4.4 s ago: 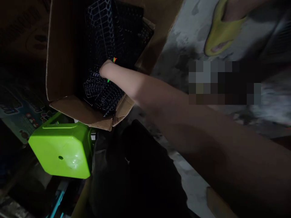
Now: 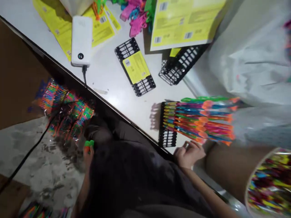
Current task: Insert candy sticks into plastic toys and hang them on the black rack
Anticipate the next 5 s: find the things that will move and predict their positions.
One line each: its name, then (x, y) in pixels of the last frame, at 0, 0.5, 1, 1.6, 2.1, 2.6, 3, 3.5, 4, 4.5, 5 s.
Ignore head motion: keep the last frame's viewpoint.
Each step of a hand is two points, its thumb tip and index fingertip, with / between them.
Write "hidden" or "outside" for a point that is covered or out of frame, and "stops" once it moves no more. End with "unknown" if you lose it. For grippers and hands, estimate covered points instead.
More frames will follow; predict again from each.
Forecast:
green and orange plastic toys: (89, 144) outside outside outside outside (235, 198) (216, 189) outside outside outside (212, 213)
left hand: (89, 148)/(88, 147) outside/(104, 213) outside outside outside (247, 216)/(220, 190) (217, 196)/(220, 191) outside/(211, 198) outside outside outside/(203, 204)

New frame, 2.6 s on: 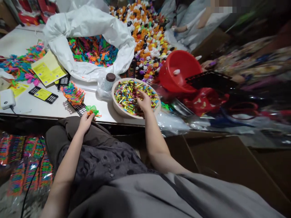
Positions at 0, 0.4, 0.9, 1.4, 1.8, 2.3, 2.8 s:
green and orange plastic toys: (92, 111) (93, 115) (82, 121) (81, 127) (86, 127) (87, 124) (90, 128)
pink and yellow candy stick: hidden (111, 112) (101, 118) (93, 125) (98, 124) (98, 123) (99, 137)
left hand: (95, 113)/(95, 115) (96, 118)/(97, 115) (84, 128)/(76, 117) (87, 126)/(88, 126) (91, 126)/(91, 128) (92, 123)/(90, 125) (93, 130)/(89, 125)
right hand: (138, 98)/(138, 91) (110, 109)/(107, 107) (98, 120)/(99, 116) (96, 125)/(94, 118) (97, 127)/(96, 123) (101, 123)/(99, 123) (139, 103)/(139, 102)

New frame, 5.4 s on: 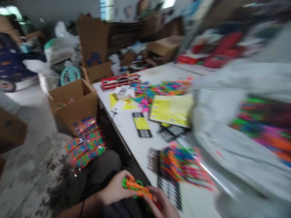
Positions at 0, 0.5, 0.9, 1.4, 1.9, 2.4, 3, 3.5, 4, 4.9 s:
green and orange plastic toys: (136, 188) outside outside outside outside outside (184, 217) outside hidden outside
left hand: (141, 196)/(133, 181) outside/(157, 194) outside outside outside outside (169, 209)/(172, 208) outside outside outside

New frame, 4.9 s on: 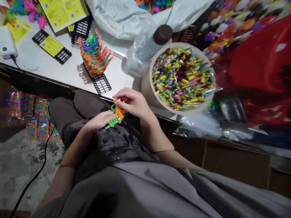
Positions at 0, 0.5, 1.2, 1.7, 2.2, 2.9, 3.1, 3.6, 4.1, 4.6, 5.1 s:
green and orange plastic toys: (117, 114) (107, 112) (110, 109) (113, 118) (113, 100) (116, 92) (120, 108) (121, 149) (116, 130) (102, 115) (95, 110)
pink and yellow candy stick: (108, 127) (109, 125) (111, 123) (114, 133) hidden hidden hidden hidden hidden hidden hidden
red candy stick: (124, 99) (124, 107) (124, 117) (129, 118) (132, 100) (139, 100) (147, 120) (151, 167) (142, 143) (119, 119) (113, 116)
right hand: (115, 102)/(113, 99) (115, 114)/(111, 111) (116, 118)/(114, 116) (121, 126)/(119, 115) (122, 101)/(123, 102) (126, 101)/(125, 101) (132, 120)/(132, 120) (133, 164)/(133, 162) (127, 142)/(132, 138) (108, 122)/(113, 115) (102, 119)/(103, 113)

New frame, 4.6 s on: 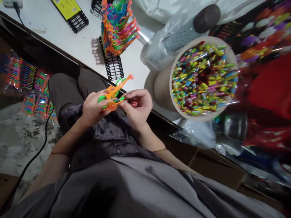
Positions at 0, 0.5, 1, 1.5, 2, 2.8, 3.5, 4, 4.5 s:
green and orange plastic toys: (112, 97) (105, 91) (101, 94) (105, 89) (109, 91) (112, 90) (115, 92) (113, 92) (116, 92)
red candy stick: (133, 104) (125, 100) (123, 103) (123, 101) (126, 101) (132, 97) (130, 98) (129, 100) (131, 100)
left hand: (113, 108)/(112, 97) (108, 104)/(106, 91) (101, 100)/(106, 92) (103, 97)/(105, 94) (109, 100)/(109, 101) (116, 100)/(116, 101) (118, 102)/(113, 96) (116, 103)/(113, 96) (121, 103)/(116, 97)
right hand: (119, 105)/(126, 98) (112, 101)/(114, 95) (110, 103)/(110, 103) (111, 100)/(110, 96) (114, 101)/(118, 94) (121, 97)/(119, 91) (120, 99)/(122, 90) (119, 100)/(119, 95) (122, 101)/(120, 95)

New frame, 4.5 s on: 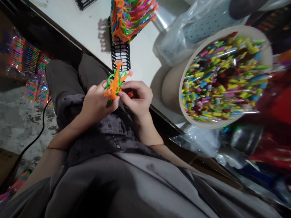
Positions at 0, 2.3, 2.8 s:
green and orange plastic toys: (115, 84) (52, 48) (66, 37)
red candy stick: (130, 94) hidden (110, 66)
blue, green and orange plastic toys: hidden outside (94, 86)
left hand: (119, 97)/(116, 89) (60, 60)/(57, 60) (88, 64)/(90, 60)
right hand: (119, 94)/(119, 87) outside (99, 79)/(85, 65)

